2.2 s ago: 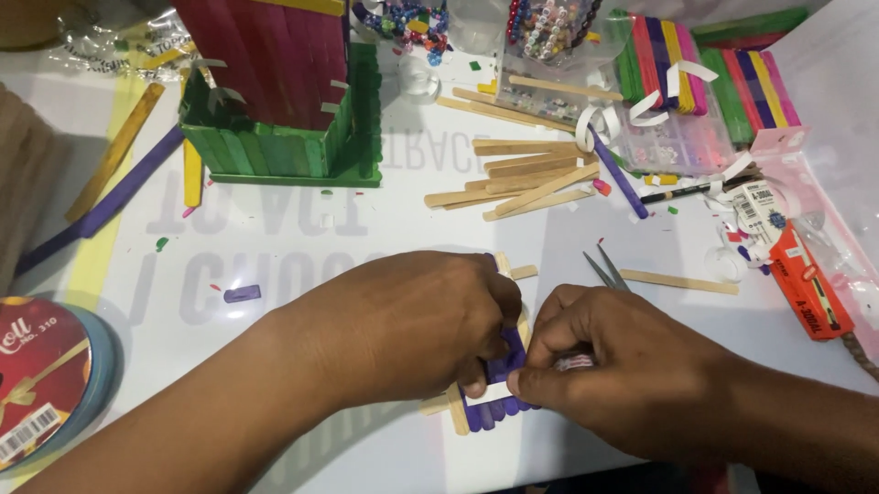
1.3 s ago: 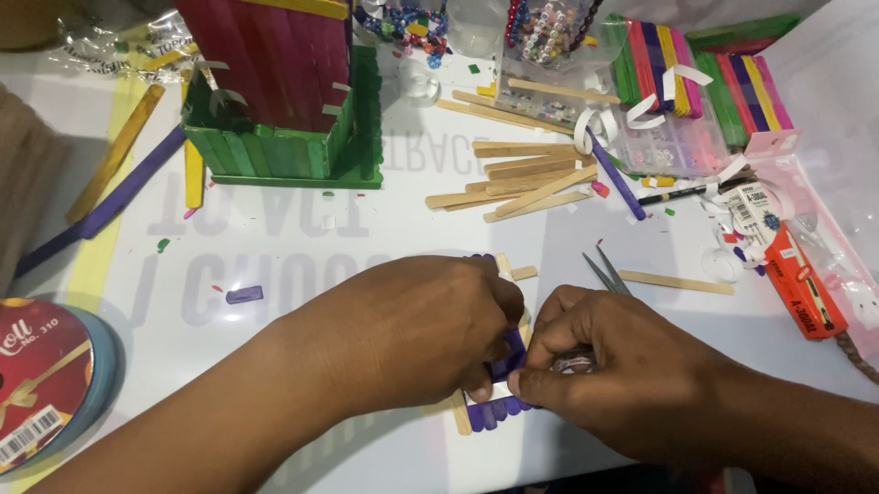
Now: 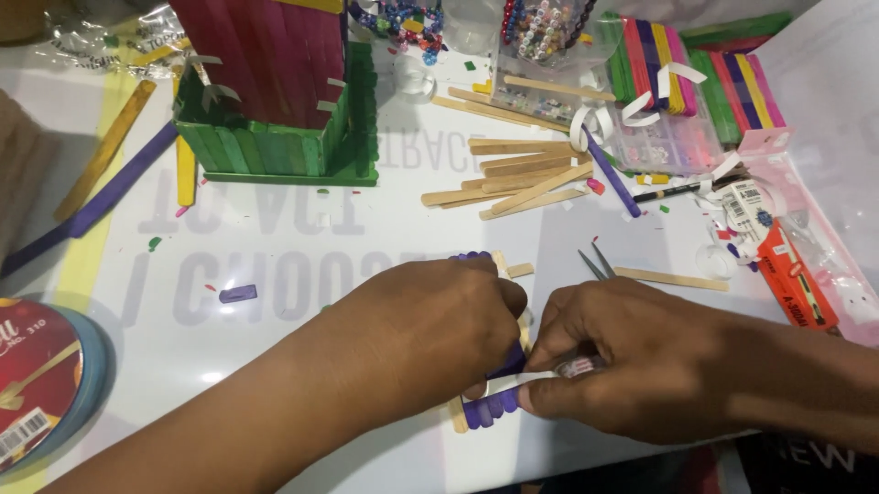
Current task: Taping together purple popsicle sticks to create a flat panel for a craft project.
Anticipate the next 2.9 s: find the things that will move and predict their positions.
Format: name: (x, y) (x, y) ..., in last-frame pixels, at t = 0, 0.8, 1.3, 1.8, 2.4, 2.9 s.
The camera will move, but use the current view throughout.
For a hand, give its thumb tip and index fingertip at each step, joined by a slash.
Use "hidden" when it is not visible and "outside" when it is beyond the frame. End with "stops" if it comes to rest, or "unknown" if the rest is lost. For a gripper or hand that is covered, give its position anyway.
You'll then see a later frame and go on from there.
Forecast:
purple popsicle stick panel: (500, 368) (497, 352) (484, 341) (486, 340) (490, 322) (486, 312)
roll of white tape: (580, 365) hidden hidden hidden hidden (601, 339)
left hand: (473, 368)/(462, 365) (464, 364)/(455, 368) (456, 341)/(473, 380) (474, 348)/(468, 389) (494, 368)/(496, 382) (505, 369)/(505, 367)
right hand: (530, 397)/(528, 410) (559, 368)/(614, 394) (565, 360)/(619, 356) (560, 363)/(615, 359) (552, 358)/(589, 358) (560, 375)/(582, 334)

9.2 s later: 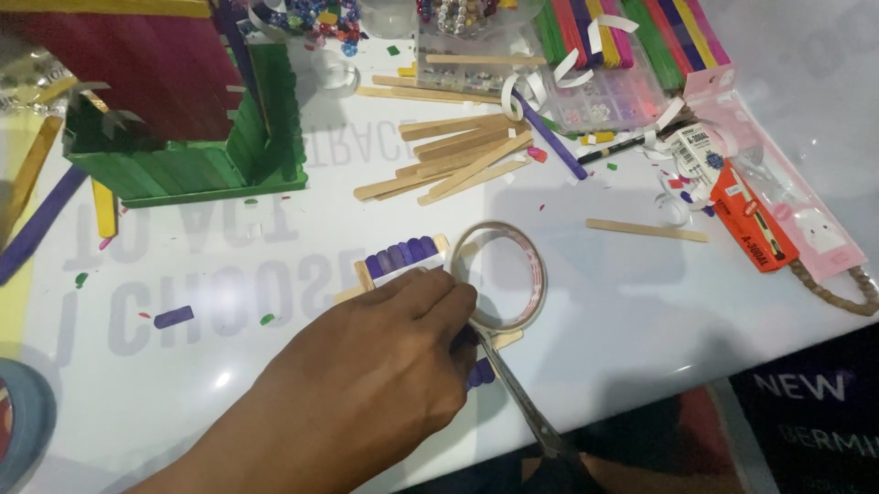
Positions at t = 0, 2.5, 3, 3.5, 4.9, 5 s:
purple popsicle stick panel: (426, 305) (435, 313) (438, 319) (434, 338) (472, 280) (469, 269)
roll of white tape: (497, 276) (581, 204) stops
black and red scissors: hidden hidden (606, 328) (661, 335) stops
left hand: (457, 351)/(434, 367) (463, 382)/(438, 399) (451, 382)/(424, 392) (388, 346)/(358, 264) (483, 279)/(449, 305) (475, 264)/(397, 320)

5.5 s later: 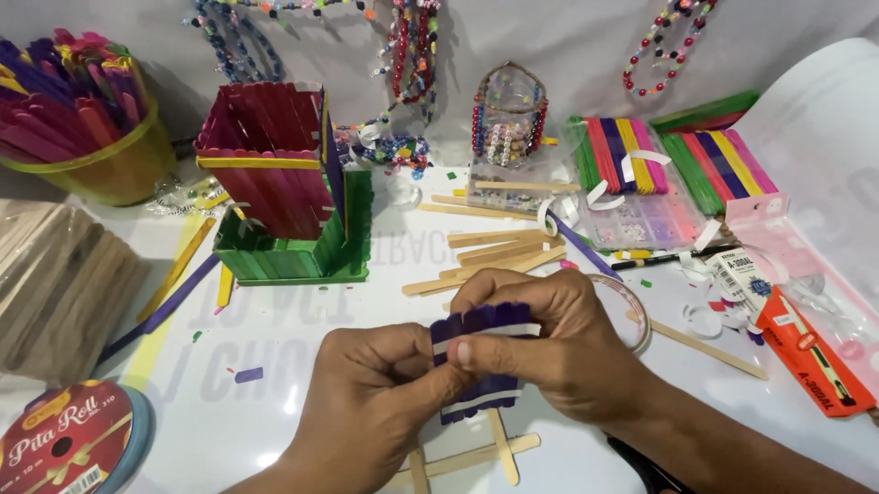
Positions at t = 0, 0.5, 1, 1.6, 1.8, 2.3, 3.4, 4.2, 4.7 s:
purple popsicle stick panel: (481, 361) (467, 353) (459, 347) (449, 350) (435, 333) (399, 300) (420, 271) (416, 285) (407, 284)
left hand: (473, 360)/(425, 406) (468, 355)/(432, 396) (464, 349)/(467, 351) (471, 353)/(480, 336) (452, 329)/(460, 320) (420, 302)/(394, 342) (452, 346)/(447, 348) (447, 327)/(438, 348) (458, 346)/(458, 328)
right hand: (455, 350)/(458, 352) (466, 331)/(466, 336) (486, 310)/(482, 317) (477, 318)/(463, 314) (507, 283)/(450, 272) (446, 365)/(451, 337) (486, 318)/(501, 332) (467, 336)/(477, 332) (466, 336)/(477, 329)

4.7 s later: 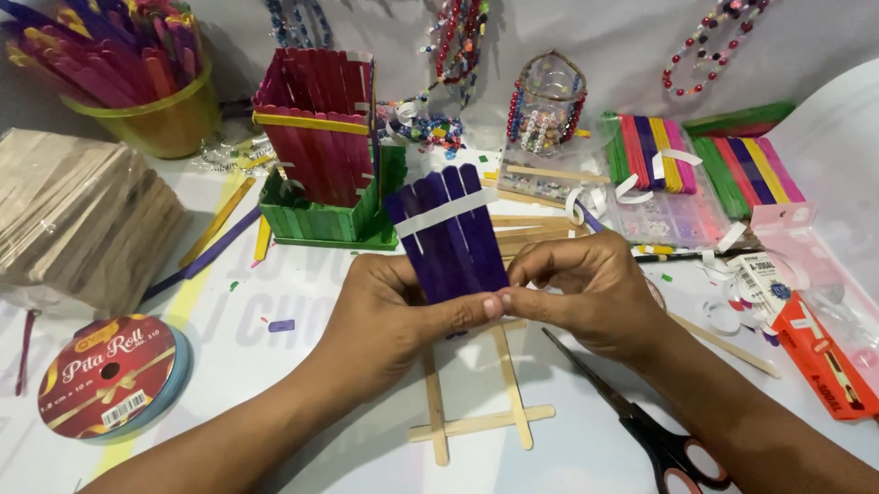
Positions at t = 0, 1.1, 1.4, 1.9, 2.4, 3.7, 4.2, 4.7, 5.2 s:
purple popsicle stick panel: (449, 247) (455, 267) (453, 263) (455, 281) (434, 254) (482, 318) (485, 324) (478, 319) (484, 329)
left hand: (497, 306)/(495, 292) (510, 332)/(501, 343) (514, 329)/(510, 337) (517, 343)/(513, 311) (495, 304)/(489, 298) (491, 292)/(498, 270) (499, 304)/(500, 288) (499, 305)/(489, 312) (503, 308)/(483, 327)
right hand: (499, 303)/(510, 297) (510, 331)/(522, 333) (519, 314)/(515, 308) (522, 328)/(527, 322) (500, 306)/(506, 312) (504, 308)/(517, 300) (509, 301)/(512, 298) stops

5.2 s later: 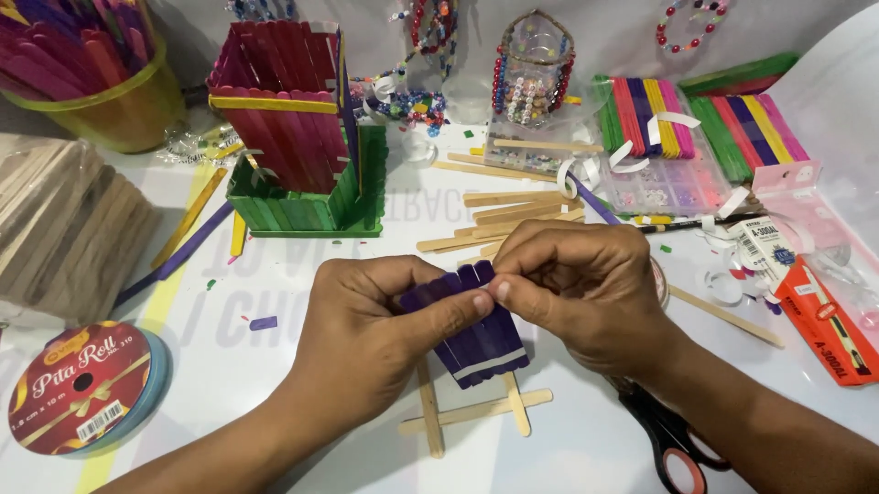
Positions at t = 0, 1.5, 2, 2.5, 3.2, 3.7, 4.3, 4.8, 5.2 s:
purple popsicle stick panel: (467, 324) (466, 392) (470, 336) (499, 305) (486, 303) (481, 302) (477, 302) (483, 293) (479, 293)
left hand: (487, 300)/(466, 321) (499, 418)/(499, 397) (484, 355)/(478, 326) (472, 392)/(486, 381) (461, 382)/(474, 369) (471, 381)/(475, 366) (485, 386)/(487, 386) (502, 380)/(473, 405) (499, 374)/(470, 402)
right hand: (493, 288)/(495, 288) (511, 412)/(474, 328) (497, 359)/(487, 285) (513, 368)/(513, 358) (521, 372)/(504, 358) (503, 373)/(508, 356) (502, 376)/(505, 363) (499, 354)/(572, 375) (512, 379)/(511, 366)

